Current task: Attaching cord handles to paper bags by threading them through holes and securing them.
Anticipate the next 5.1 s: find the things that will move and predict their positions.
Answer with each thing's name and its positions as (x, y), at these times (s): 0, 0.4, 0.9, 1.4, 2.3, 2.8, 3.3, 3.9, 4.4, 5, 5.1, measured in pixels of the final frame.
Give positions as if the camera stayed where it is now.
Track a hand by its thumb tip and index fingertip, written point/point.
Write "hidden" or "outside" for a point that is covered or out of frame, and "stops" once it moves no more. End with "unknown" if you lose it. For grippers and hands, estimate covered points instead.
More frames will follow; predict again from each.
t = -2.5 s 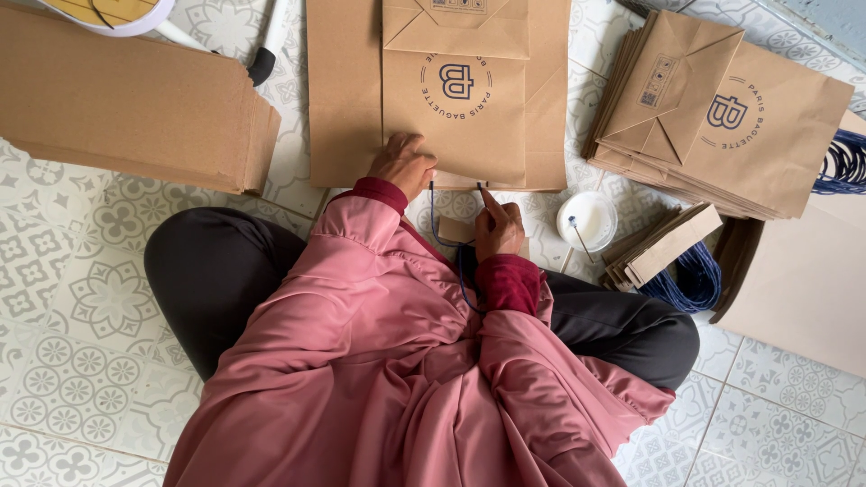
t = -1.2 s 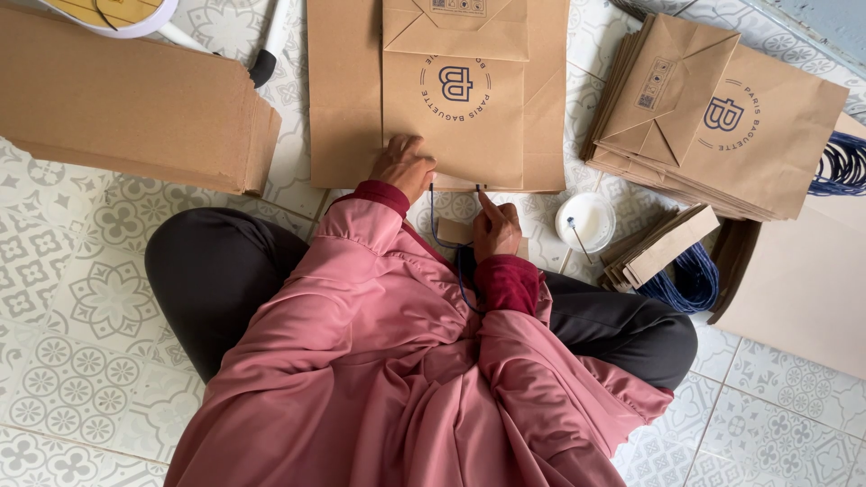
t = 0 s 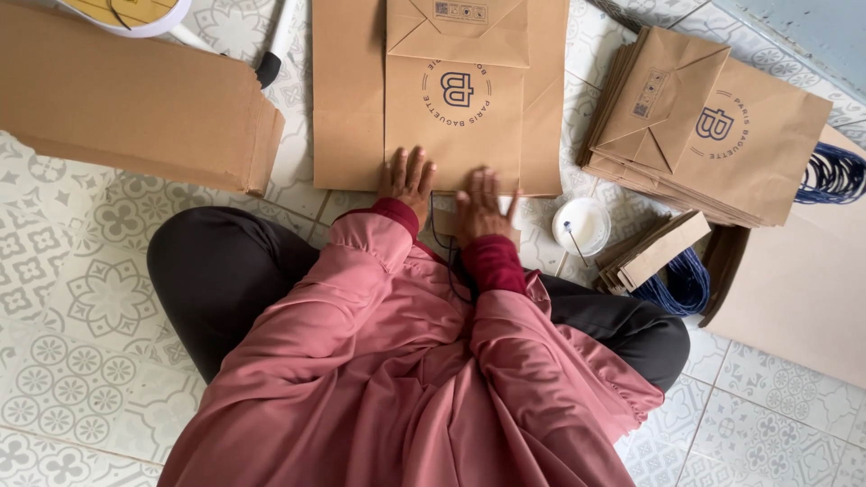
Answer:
paper strip with blue cord handle: (447, 223) (447, 223) (447, 223) (447, 223) (473, 244) (535, 240) (541, 227) (509, 201) (506, 202) (520, 210) (518, 208)
thin glue applicator stick: (575, 243) (575, 243) (575, 243) (575, 243) (575, 243) hidden hidden (571, 236) (563, 244) (521, 219) (518, 220)
left hand: (420, 197)/(432, 165) (412, 199)/(427, 166) (420, 205)/(425, 168) (450, 207)/(450, 167) (450, 221)/(449, 189) (459, 209)/(470, 189) (506, 228)/(515, 228) (482, 219)/(481, 208) (481, 218)/(480, 203) (493, 222)/(494, 200) (491, 224)/(494, 201)
right hand: (460, 188)/(475, 170) (476, 190)/(480, 169) (443, 195)/(440, 168) (443, 198)/(447, 172) (483, 220)/(485, 200) (550, 251)/(552, 246) (542, 249)/(548, 249) (579, 252)/(582, 248) (573, 256)/(571, 251) (536, 247)/(535, 238) (535, 246)/(532, 237)

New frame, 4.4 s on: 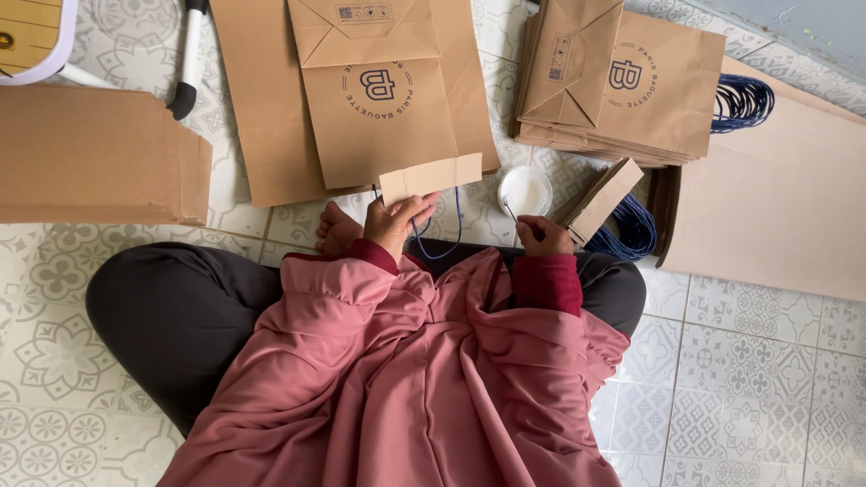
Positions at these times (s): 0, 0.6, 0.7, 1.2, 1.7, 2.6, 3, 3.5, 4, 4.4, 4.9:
paper strip with blue cord handle: (430, 177) (440, 179) (441, 178) (446, 180) (442, 182) (442, 184) (443, 184) (440, 182) (447, 185) stops
thin glue applicator stick: (511, 214) (457, 194) (454, 196) (445, 195) (474, 189) (495, 183) (456, 196) (492, 187) (470, 190) (438, 198) (430, 200)
left hand: (423, 202)/(420, 189) (432, 203)/(430, 181) (432, 206)/(431, 183) (432, 209)/(432, 186) (433, 209)/(435, 185) (430, 209)/(433, 187) (428, 209)/(430, 190) (430, 208)/(432, 187) (431, 212)/(433, 190) (440, 211)/(442, 187) (438, 210)/(442, 189)
right hand: (523, 224)/(520, 219) (477, 217)/(473, 209) (476, 217)/(470, 209) (462, 220)/(459, 211) (488, 215)/(485, 208) (512, 209)/(510, 200) (476, 220)/(470, 213) (506, 215)/(504, 207) (488, 213)/(485, 206) (460, 216)/(456, 210) (455, 221)/(449, 215)

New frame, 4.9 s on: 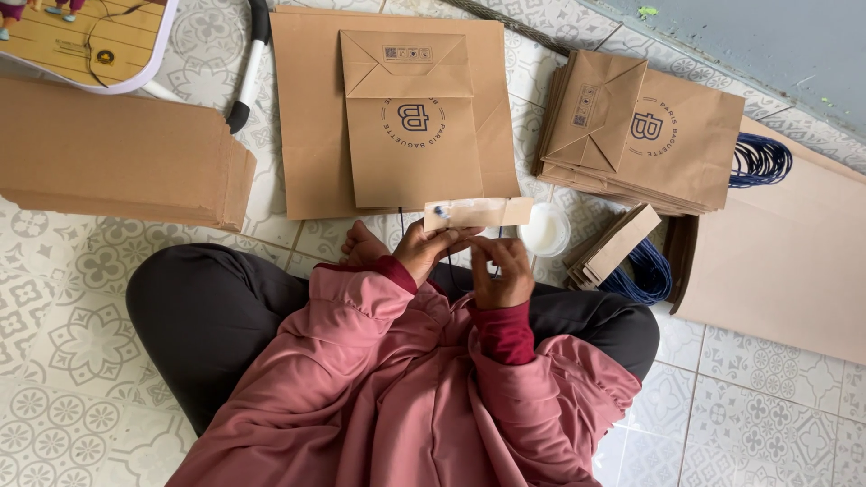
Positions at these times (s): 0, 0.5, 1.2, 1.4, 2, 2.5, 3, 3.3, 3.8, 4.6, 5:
paper strip with blue cord handle: (478, 212) (477, 212) (472, 208) (473, 207) (479, 211) (477, 212) (479, 218) (480, 215) (478, 214) (464, 211) (456, 213)
thin glue applicator stick: (455, 225) (451, 224) (450, 229) (495, 222) (476, 224) (477, 225) (456, 232) (481, 226) (487, 231) (489, 229) (479, 229)
right hand: (478, 246)/(472, 240) (472, 244)/(468, 240) (466, 249)/(462, 247) (512, 243)/(509, 237) (501, 242)/(496, 237) (503, 243)/(497, 238) (481, 242)/(476, 241) (503, 239)/(500, 238) (511, 239)/(508, 240) (511, 241)/(506, 238) (502, 240)/(497, 237)

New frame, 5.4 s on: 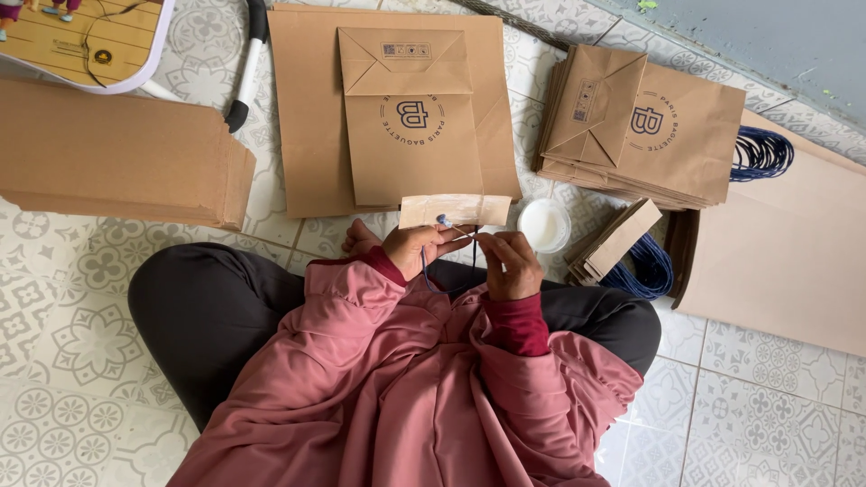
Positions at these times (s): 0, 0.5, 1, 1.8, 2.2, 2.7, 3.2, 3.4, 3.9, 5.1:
paper strip with blue cord handle: (455, 211) (454, 211) (448, 206) (440, 201) (441, 201) (440, 201) (442, 204) (440, 202) (440, 205) (496, 187)
thin glue applicator stick: (460, 230) (466, 227) (468, 222) (503, 222) (493, 223) (509, 214) (512, 214) (503, 221) (498, 223) (537, 234)
left hand: (444, 241)/(467, 222) (443, 244)/(466, 219) (440, 241)/(467, 212) (435, 233)/(463, 210) (434, 234)/(462, 212) (433, 232)/(466, 210) (437, 235)/(473, 219) (434, 232)/(470, 220) (434, 234)/(469, 221) (471, 253)/(472, 229)
right hand: (484, 237)/(477, 237) (490, 237)/(483, 236) (488, 239)/(481, 234) (522, 236)/(515, 233) (516, 237)/(510, 232) (525, 231)/(523, 225) (530, 230)/(528, 226) (519, 233)/(520, 231) (520, 234)/(519, 232) (507, 229)/(513, 227)

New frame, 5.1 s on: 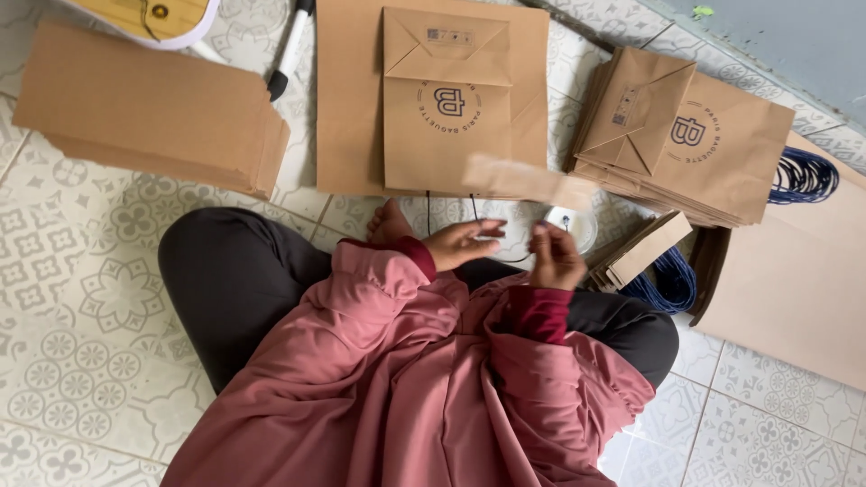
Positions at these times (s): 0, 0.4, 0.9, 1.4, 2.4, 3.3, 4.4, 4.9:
paper strip with blue cord handle: (529, 183) (598, 185) (499, 196) (463, 197) (451, 195) (449, 199) (452, 161) (449, 155)
left hand: (498, 246)/(501, 223) (411, 192)/(416, 153) (424, 175)/(418, 183) (418, 168)/(410, 178) (418, 184)/(429, 169) (413, 193)/(427, 187) (413, 161)/(409, 172) (408, 152)/(409, 159)
right hand: (536, 226)/(542, 225) (586, 234)/(589, 231) (511, 239)/(521, 238) (478, 237)/(486, 237) (470, 214)/(475, 214) (470, 215)/(473, 213) (480, 162)/(482, 164) (479, 158)/(482, 156)

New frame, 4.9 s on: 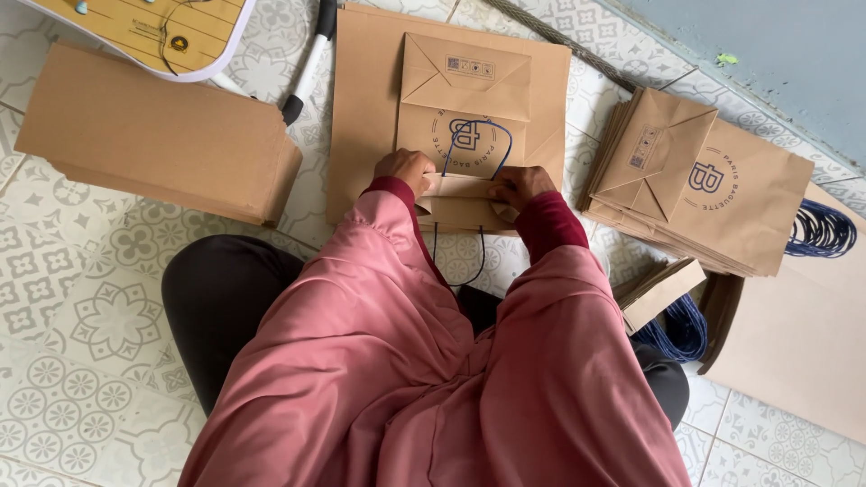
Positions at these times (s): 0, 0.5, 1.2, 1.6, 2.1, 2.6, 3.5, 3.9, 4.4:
left hand: (424, 182)/(425, 190) (423, 182)/(423, 188) (420, 185)/(421, 191) (420, 189)/(427, 181) (421, 186)/(428, 184) (432, 182)/(439, 184) (422, 189)/(427, 186) (420, 190)/(422, 180) (438, 184)/(441, 180)

